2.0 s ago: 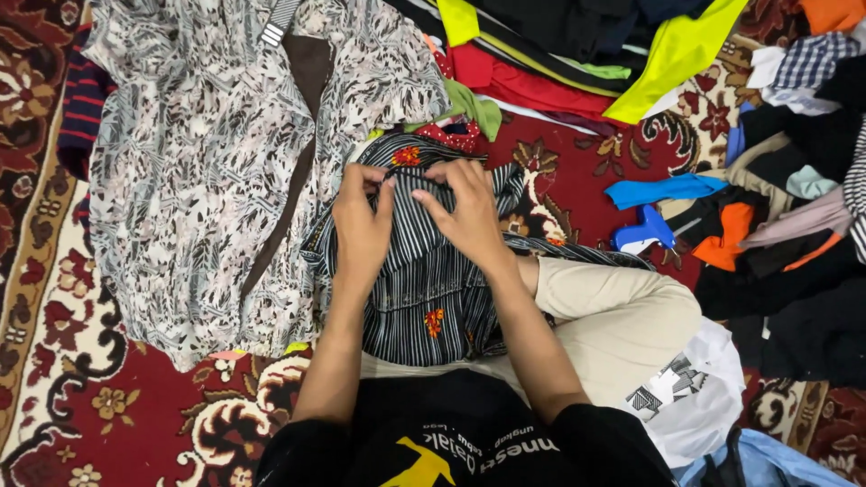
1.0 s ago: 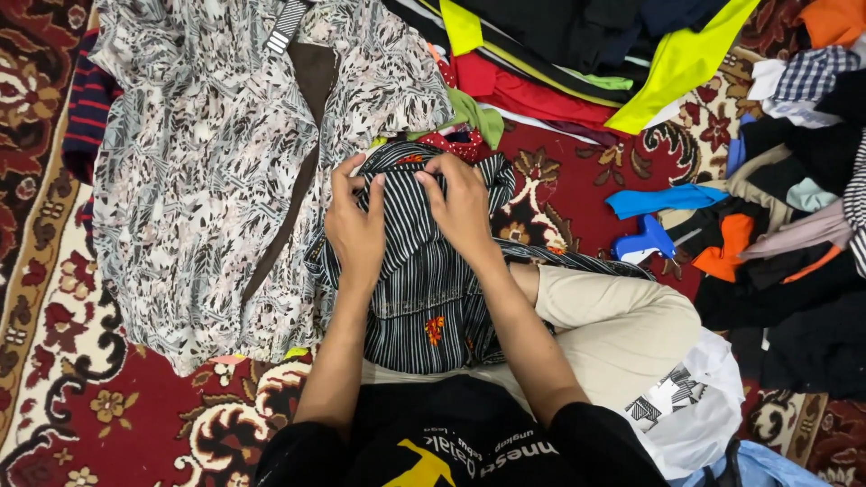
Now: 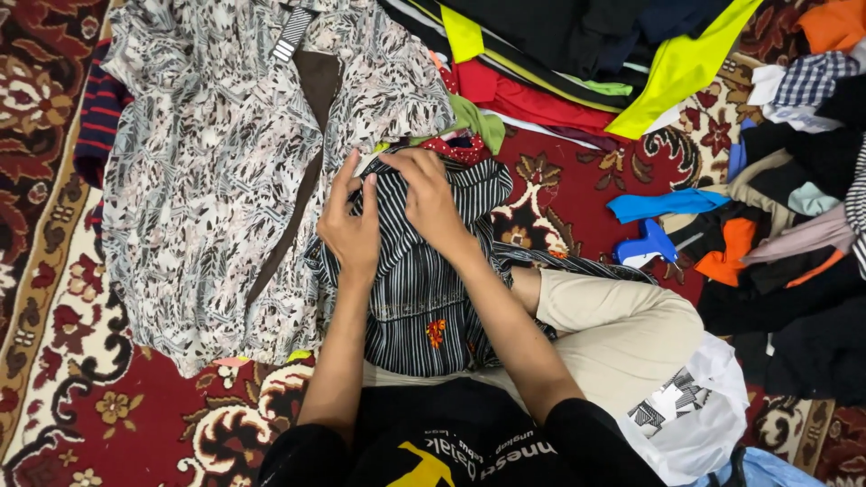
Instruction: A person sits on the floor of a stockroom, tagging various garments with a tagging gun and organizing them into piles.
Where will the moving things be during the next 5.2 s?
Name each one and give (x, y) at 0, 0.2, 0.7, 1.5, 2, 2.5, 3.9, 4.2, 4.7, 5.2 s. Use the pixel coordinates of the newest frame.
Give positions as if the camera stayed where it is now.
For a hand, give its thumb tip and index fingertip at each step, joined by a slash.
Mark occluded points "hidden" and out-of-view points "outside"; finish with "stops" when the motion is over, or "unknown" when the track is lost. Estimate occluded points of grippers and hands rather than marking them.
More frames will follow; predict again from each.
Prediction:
black and white striped garment with orange flowers: (419, 269) (418, 269) (421, 263) (429, 259) (427, 258) (428, 258) (462, 249) (463, 246) (463, 248) (471, 245)
left hand: (370, 172)/(353, 148) (370, 172)/(352, 148) (385, 172)/(377, 147) (401, 182)/(397, 184) (412, 181)/(401, 184) (411, 182)/(407, 184) (414, 169)/(400, 177) (418, 170)/(407, 176) (418, 170)/(408, 175) (447, 176)/(420, 144)
right hand: (407, 171)/(376, 153) (400, 165)/(377, 154) (398, 179)/(402, 176) (414, 179)/(413, 173) (416, 177)/(415, 174) (419, 180)/(418, 175) (564, 149)/(570, 149) (566, 148)/(571, 149) (567, 148)/(571, 148) (512, 161)/(507, 166)

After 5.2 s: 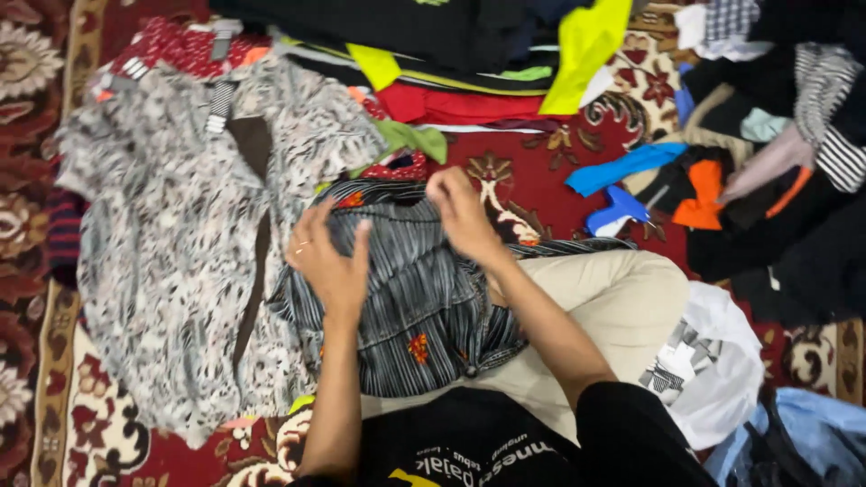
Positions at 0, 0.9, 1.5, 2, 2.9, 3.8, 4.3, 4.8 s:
black and white striped garment with orange flowers: (399, 284) (381, 298) (381, 298) (381, 298) (381, 298) (381, 298) (381, 298) (402, 296)
left hand: (369, 221)/(333, 200) (365, 213)/(362, 220) (367, 210)/(364, 217) (366, 208)/(362, 217) (373, 208)/(369, 214) (389, 216)/(387, 208) (346, 234)/(370, 216) (331, 226)/(302, 226)
right hand: (432, 189)/(431, 194) (386, 221)/(386, 217) (383, 223)/(384, 220) (378, 236)/(381, 223) (390, 218)/(394, 213) (466, 99)/(460, 105) (426, 190)/(420, 196) (389, 242)/(380, 214)

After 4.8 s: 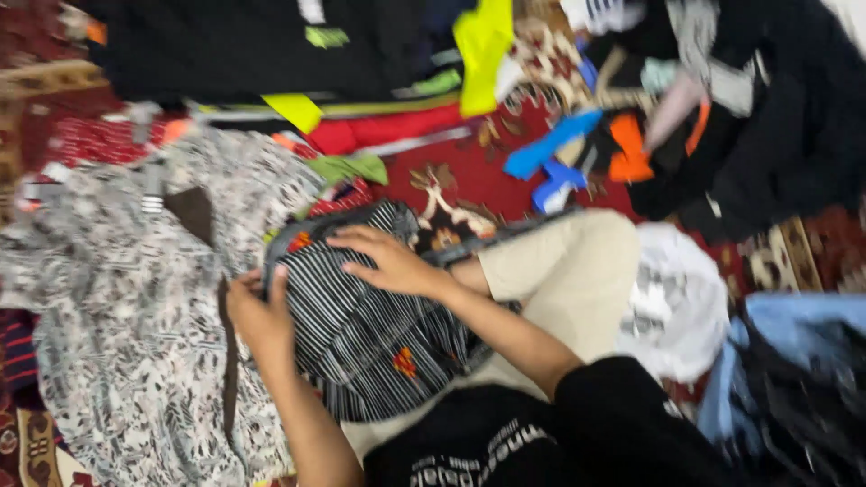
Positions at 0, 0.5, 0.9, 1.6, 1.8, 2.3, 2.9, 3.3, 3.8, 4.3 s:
black and white striped garment with orange flowers: (374, 314) (355, 281) stops
blue tagging gun: (558, 185) (558, 185) (558, 185) (558, 185) (558, 185) (558, 185) (534, 168) (512, 205) (475, 225) (461, 239)
black and white striped tag: hidden hidden hidden (644, 270) (652, 271) (477, 233) (443, 208) (427, 191) (436, 211) (419, 232)
left hand: (287, 269)/(260, 278) (316, 245)/(281, 244) (560, 271)/(576, 273) (583, 278)/(598, 283) (577, 274)/(587, 269) (478, 239)/(473, 236) (451, 213)/(452, 203) (430, 200)/(437, 190) (434, 208)/(440, 192) (421, 253)/(417, 218)
right hand: (346, 267)/(329, 244) (530, 220)/(526, 208) (654, 277)/(654, 270) (632, 265)/(640, 265) (640, 264)/(648, 261) (519, 177)/(536, 171) (520, 169)/(560, 158) (515, 190)/(499, 201) (464, 209)/(462, 188) (446, 223)/(429, 219)

